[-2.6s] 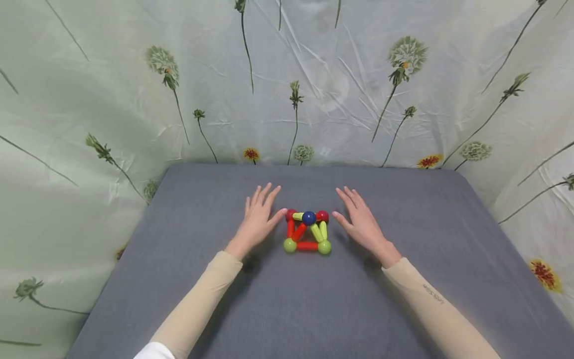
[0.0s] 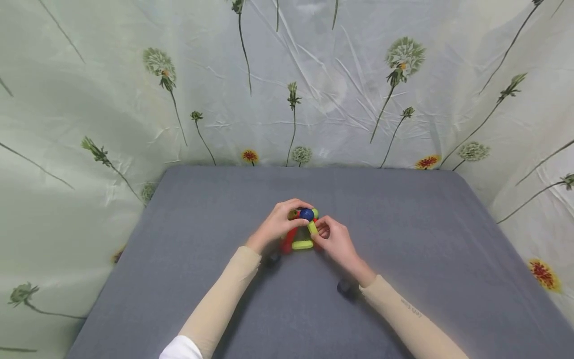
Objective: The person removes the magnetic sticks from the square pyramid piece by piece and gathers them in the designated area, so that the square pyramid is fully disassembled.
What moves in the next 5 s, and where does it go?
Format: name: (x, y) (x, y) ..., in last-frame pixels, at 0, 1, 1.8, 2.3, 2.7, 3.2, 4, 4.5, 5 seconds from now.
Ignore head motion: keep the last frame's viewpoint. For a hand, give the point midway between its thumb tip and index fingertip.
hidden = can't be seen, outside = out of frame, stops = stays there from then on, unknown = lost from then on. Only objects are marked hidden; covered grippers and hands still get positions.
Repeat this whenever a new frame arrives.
blue magnetic ball: (307, 215) (309, 221) (295, 195) (299, 193) (305, 200) stops
lime green magnetic stick: (293, 214) (295, 220) (295, 220) (295, 220) (295, 220) (295, 215) (256, 197) stops
lime green magnetic stick: (313, 229) (313, 244) stops
left hand: (309, 216) (311, 222) (294, 193) (297, 190) (289, 200) (295, 217) (255, 196) (255, 196) (292, 240)
right hand: (311, 233) (313, 226) (315, 223) stops

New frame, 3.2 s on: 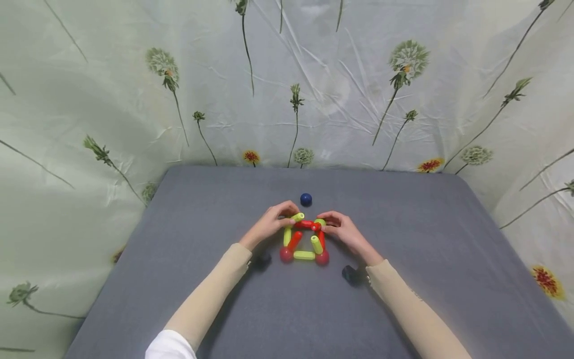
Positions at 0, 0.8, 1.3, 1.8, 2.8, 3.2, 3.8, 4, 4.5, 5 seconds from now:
lime green magnetic stick: (297, 217) (257, 198) stops
red magnetic stick: (295, 241) (295, 241) (295, 241) (294, 241) (254, 206) (254, 203) stops
red magnetic stick: (317, 226) (317, 226) (317, 226) (317, 226) (317, 226) (317, 226) (315, 226) (306, 221) (259, 206) (254, 207)
left hand: (296, 219) (256, 197) (257, 198) (294, 242) (246, 206) (247, 202) (313, 226) (301, 221) (250, 206) (246, 203)

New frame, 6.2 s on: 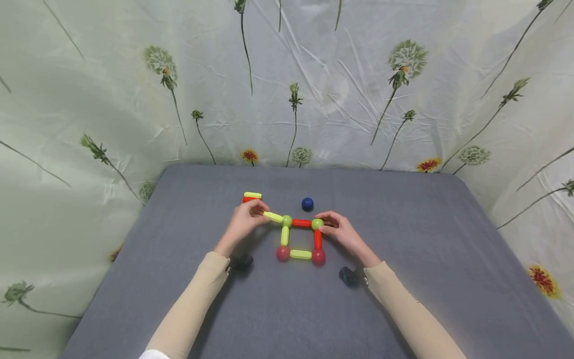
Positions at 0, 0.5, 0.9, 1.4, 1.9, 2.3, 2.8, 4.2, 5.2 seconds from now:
lime green magnetic stick: (274, 216) (251, 211) stops
lime green magnetic ball: (287, 221) (287, 221) (286, 221) (286, 218) (293, 199) stops
red magnetic stick: (302, 223) (302, 223) (302, 223) (302, 223) (302, 223) (302, 223) (303, 224) (250, 216) (250, 216)
lime green magnetic stick: (284, 236) (284, 236) (284, 236) (284, 236) (284, 236) (284, 236) (284, 236) (283, 237) (249, 222)
left hand: (267, 216) (242, 209) (283, 222) (287, 220) (293, 198) (289, 200) (297, 225) (283, 234) (241, 223)

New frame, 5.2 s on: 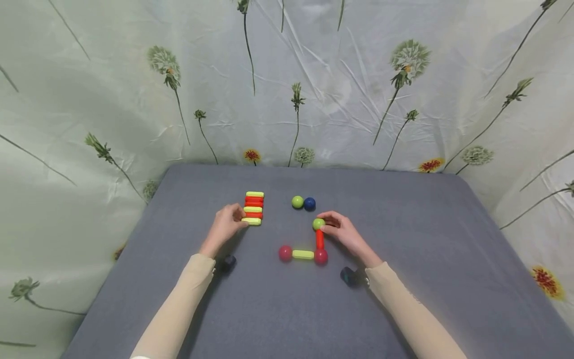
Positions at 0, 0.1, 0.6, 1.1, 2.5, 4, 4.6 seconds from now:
red magnetic ball: (285, 253) (285, 253) (285, 253) (288, 221) (286, 204) stops
lime green magnetic stick: (303, 255) (303, 255) (303, 255) (303, 255) (301, 248) (251, 227) (251, 227)
red magnetic ball: (321, 256) (321, 256) (321, 256) (321, 256) (321, 256) (293, 240) (294, 218)
lime green magnetic ball: (318, 224) (318, 224) (318, 224) (318, 224) (318, 224) (325, 234) (325, 235)
left hand: (243, 222) (250, 223) (287, 259) (290, 223) (298, 249) (298, 243) (296, 220)
right hand: (316, 224) (316, 224) (316, 223) (317, 224) (316, 224) (321, 233) (321, 235)

